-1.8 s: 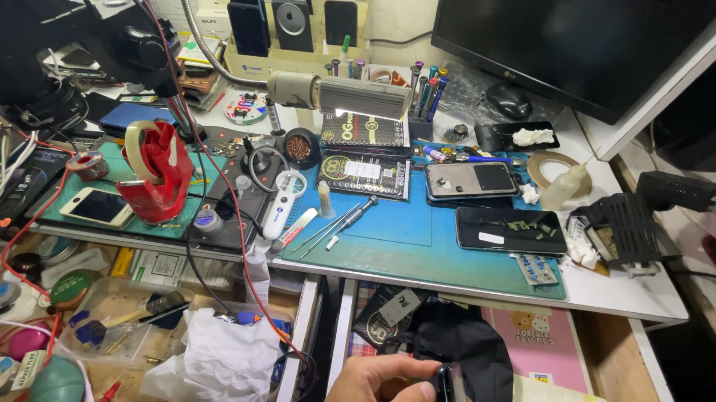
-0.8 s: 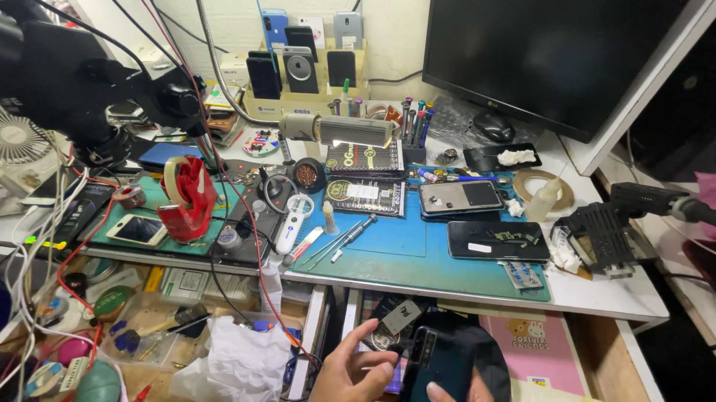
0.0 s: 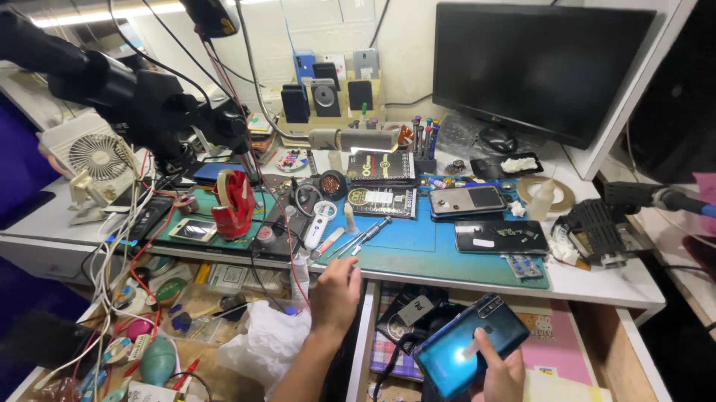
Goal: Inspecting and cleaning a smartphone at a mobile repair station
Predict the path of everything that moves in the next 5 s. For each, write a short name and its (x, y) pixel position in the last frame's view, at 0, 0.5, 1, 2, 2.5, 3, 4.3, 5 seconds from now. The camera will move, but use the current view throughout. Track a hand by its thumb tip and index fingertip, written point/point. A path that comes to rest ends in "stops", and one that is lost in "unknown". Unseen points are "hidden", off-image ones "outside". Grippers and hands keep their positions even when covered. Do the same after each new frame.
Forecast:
dark blue smartphone: (470, 345) (462, 341) (465, 335) (443, 341) (466, 333) (465, 337) (464, 343) (463, 343)
B-7000 glue tube: (300, 279) (300, 279) (300, 289) (357, 276) (430, 329) (441, 331) stops
small white glue cap: hidden hidden hidden hidden (399, 331) (379, 326) (408, 348) (408, 349)
left hand: (356, 269)/(358, 261) (350, 247)/(344, 252) (306, 247)/(307, 233) (354, 270)/(305, 232) (426, 340)/(374, 286) (392, 340)/(382, 314) (406, 353)/(403, 340) (404, 354)/(402, 343)
right hand: (478, 328)/(488, 325) (467, 335)/(472, 325) (463, 330)/(475, 322) (442, 333)/(422, 324) (470, 336)/(448, 327) (471, 330)/(442, 321) (469, 338)/(453, 320) (469, 339)/(456, 316)

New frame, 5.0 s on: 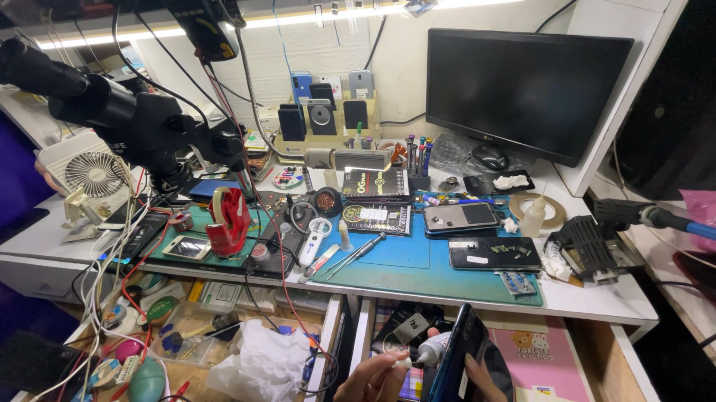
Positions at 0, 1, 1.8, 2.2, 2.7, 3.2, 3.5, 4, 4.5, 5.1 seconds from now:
left hand: (399, 368)/(397, 357) (400, 367)/(397, 359) (395, 368)/(398, 332) (410, 365)/(402, 352) (402, 349)/(405, 367) (411, 358)/(407, 352) (411, 361)/(407, 351) (405, 359)/(404, 352) (407, 361)/(403, 357) (405, 357)/(403, 362)

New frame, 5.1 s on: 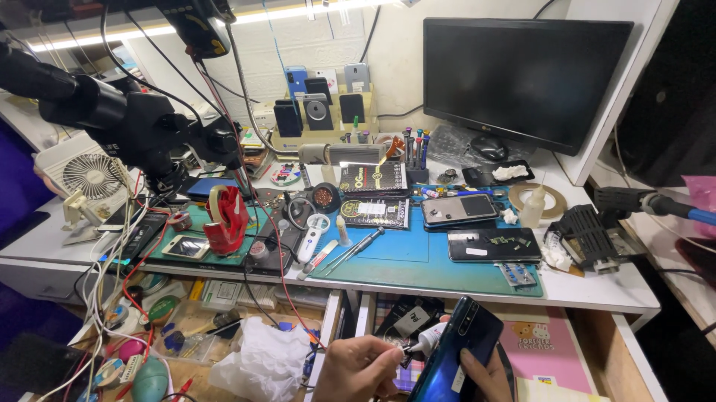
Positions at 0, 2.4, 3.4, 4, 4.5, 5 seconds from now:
B-7000 glue tube: (432, 338) (436, 340) (420, 346) stops
left hand: (401, 353)/(401, 358) (402, 369)/(396, 380) (403, 364)/(396, 373) (408, 359)/(394, 357) (401, 349)/(398, 373) (386, 350)/(393, 360)
right hand: (465, 347)/(454, 320) (467, 358)/(453, 321) (452, 360)/(455, 330) stops

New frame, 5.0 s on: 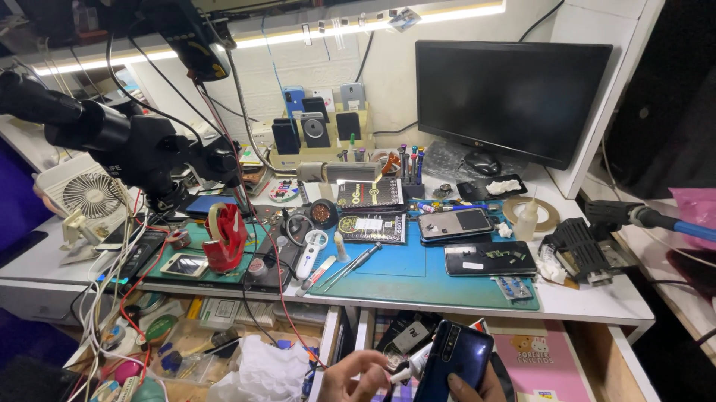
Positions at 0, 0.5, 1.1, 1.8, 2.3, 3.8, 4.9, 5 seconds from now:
B-7000 glue tube: (418, 361) (417, 358) (416, 360) (414, 359) (259, 336) (287, 328) stops
small white glue cap: (398, 376) (396, 376) (394, 376) (279, 350) (217, 336) (250, 340) stops
left hand: (386, 365)/(393, 375) (408, 375)/(408, 367) (407, 379)/(396, 353) (391, 372)/(390, 369) (221, 331)/(225, 334) (427, 384)/(429, 354) (426, 369)/(426, 357) (422, 366)/(424, 354)
right hand: (450, 375)/(460, 342) (446, 375)/(454, 345) (444, 372)/(453, 345) (446, 365)/(445, 336) (447, 364)/(438, 333) (455, 366)/(460, 338) (438, 382)/(439, 347) (438, 380)/(439, 345)

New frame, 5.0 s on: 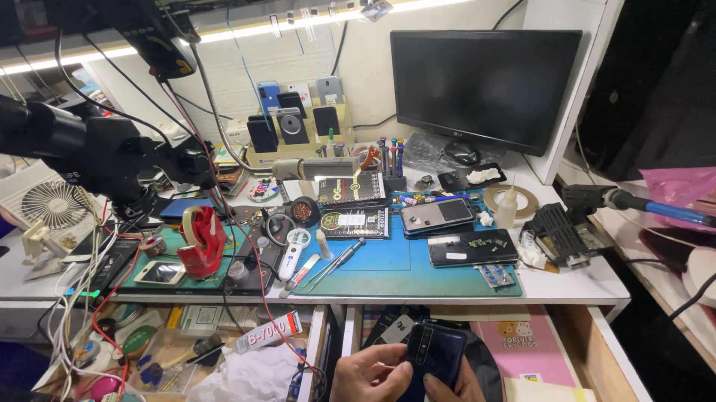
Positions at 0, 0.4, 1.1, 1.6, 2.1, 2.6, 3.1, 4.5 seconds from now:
dark blue smartphone: (432, 364) (428, 367) (422, 374) (433, 367) (428, 355) (416, 357) (411, 370) (380, 351)
left hand: (408, 364)/(410, 351) (408, 359)/(412, 363) (405, 342)/(406, 341) (395, 366)/(379, 326) (402, 385)/(364, 335) (388, 382)/(363, 338) (389, 397)/(395, 376) (364, 391)/(381, 367)
right hand: (426, 375)/(425, 339) (422, 380)/(421, 342) (417, 383)/(414, 344) (432, 361)/(437, 330) (442, 348)/(444, 329) (450, 350)/(435, 327) (471, 342)/(421, 338) (425, 358)/(408, 347)

